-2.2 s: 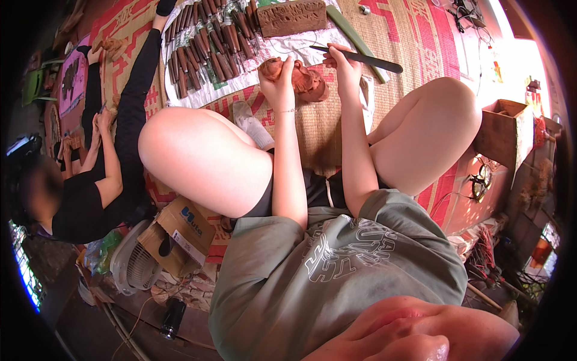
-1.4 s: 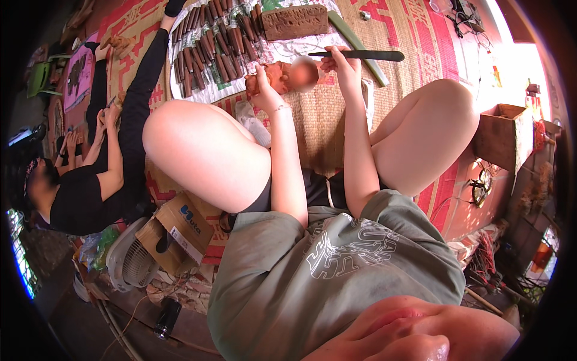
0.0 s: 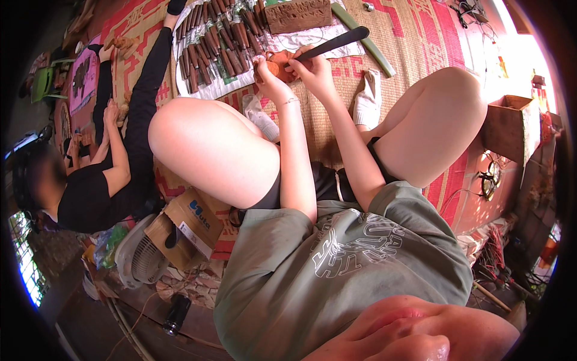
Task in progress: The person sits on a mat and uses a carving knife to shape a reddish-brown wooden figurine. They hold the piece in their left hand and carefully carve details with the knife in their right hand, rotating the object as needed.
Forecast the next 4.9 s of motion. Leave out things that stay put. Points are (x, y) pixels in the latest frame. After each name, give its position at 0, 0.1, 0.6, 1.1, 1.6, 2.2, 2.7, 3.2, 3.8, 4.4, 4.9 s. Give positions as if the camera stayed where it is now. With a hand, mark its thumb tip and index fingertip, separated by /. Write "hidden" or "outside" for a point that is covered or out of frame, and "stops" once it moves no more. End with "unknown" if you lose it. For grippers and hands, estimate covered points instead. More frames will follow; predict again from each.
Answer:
reddish-brown wooden figurine: (280, 66) (281, 67) (282, 66) (282, 64) (285, 65) (286, 66) (286, 67) (284, 66) (286, 63) (290, 63) (293, 63)
long dark carving knife: (328, 46) (328, 48) (331, 51) (330, 51) (342, 53) (339, 54) (334, 51) (336, 47) (334, 40) (340, 39) (337, 35)
left hand: (258, 60)/(264, 57) (258, 60)/(262, 56) (258, 60)/(267, 58) (256, 60)/(266, 56) (256, 62)/(265, 59) (260, 63)/(267, 58) (259, 63)/(269, 61) (259, 60)/(266, 58) (262, 57)/(269, 52) (268, 55)/(269, 50) (272, 55)/(269, 50)
right hand: (292, 61)/(296, 56) (292, 62)/(296, 58) (295, 62)/(296, 58) (295, 64)/(294, 62) (311, 61)/(310, 59) (310, 63)/(309, 62) (305, 63)/(304, 64) (305, 59)/(306, 57) (300, 57)/(300, 57) (304, 53)/(303, 52) (304, 49)/(305, 50)

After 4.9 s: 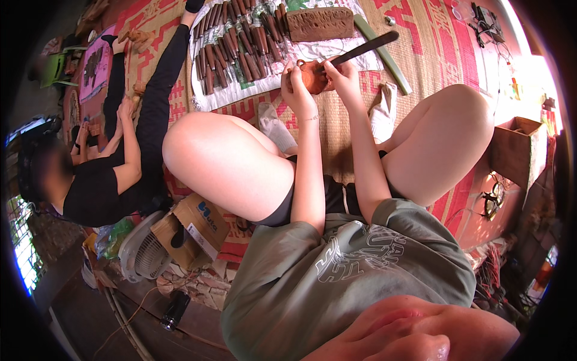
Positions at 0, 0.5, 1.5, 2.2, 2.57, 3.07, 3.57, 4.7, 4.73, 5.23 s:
long dark carving knife: (359, 51) (364, 49) (365, 55) (367, 59) (365, 60) (367, 59) (366, 52) (366, 60) stops
right hand: (325, 63)/(326, 63) (330, 59)/(331, 59) (331, 60)/(332, 58) (332, 62)/(333, 61) (332, 62)/(333, 62) (332, 63)/(334, 63) (330, 62)/(332, 63) (336, 67)/(336, 69) stops

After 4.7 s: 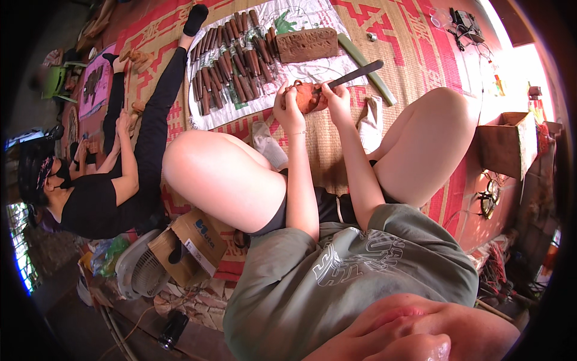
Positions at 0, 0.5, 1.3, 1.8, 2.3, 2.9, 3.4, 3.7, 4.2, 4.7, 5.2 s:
long dark carving knife: (351, 76) (353, 76) (352, 73) (351, 73) (347, 72) (348, 73) (351, 71) (351, 72) (341, 71) stops
left hand: (292, 89)/(288, 81) (293, 91)/(290, 84) (297, 91)/(294, 89) (298, 89)/(294, 87) (298, 90)/(294, 87) (297, 91)/(294, 88) (300, 91)/(297, 88) (302, 90)/(297, 87) (291, 92)/(288, 89) (282, 95)/(282, 92) (289, 93)/(288, 91)

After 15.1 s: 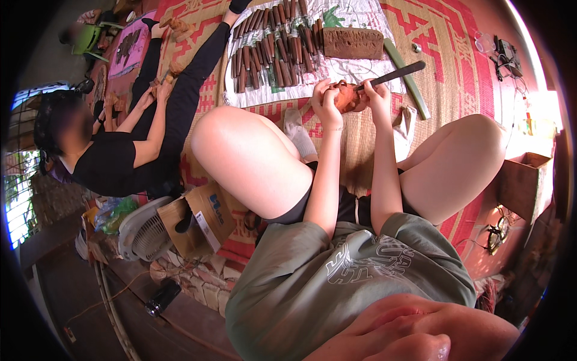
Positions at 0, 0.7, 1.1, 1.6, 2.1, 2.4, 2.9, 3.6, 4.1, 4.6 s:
reddish-brown wooden figurine: (347, 97) (348, 95) (343, 98) (340, 93) (335, 97) (332, 99) (337, 101) (340, 97) (343, 99) (337, 104)
long dark carving knife: (391, 76) (395, 79) (390, 75) (368, 70) (351, 89) (347, 74) (360, 94) (372, 69) (389, 68) (383, 67)
left hand: (334, 88)/(329, 79) (330, 85)/(323, 80) (324, 88)/(318, 85) (320, 80)/(315, 90) (308, 84)/(301, 86) (300, 87)/(304, 86) (322, 83)/(319, 83) (334, 87)/(328, 84) (335, 84)/(329, 82) (322, 97)/(315, 106)
right hand: (367, 81)/(364, 82) (372, 80)/(369, 82) (365, 83)/(363, 84) (365, 89)/(362, 93) (364, 99)/(365, 104) (370, 93)/(367, 102) (384, 94)/(382, 96) (350, 71)/(344, 81) (365, 68)/(360, 74) (362, 79)/(365, 87)

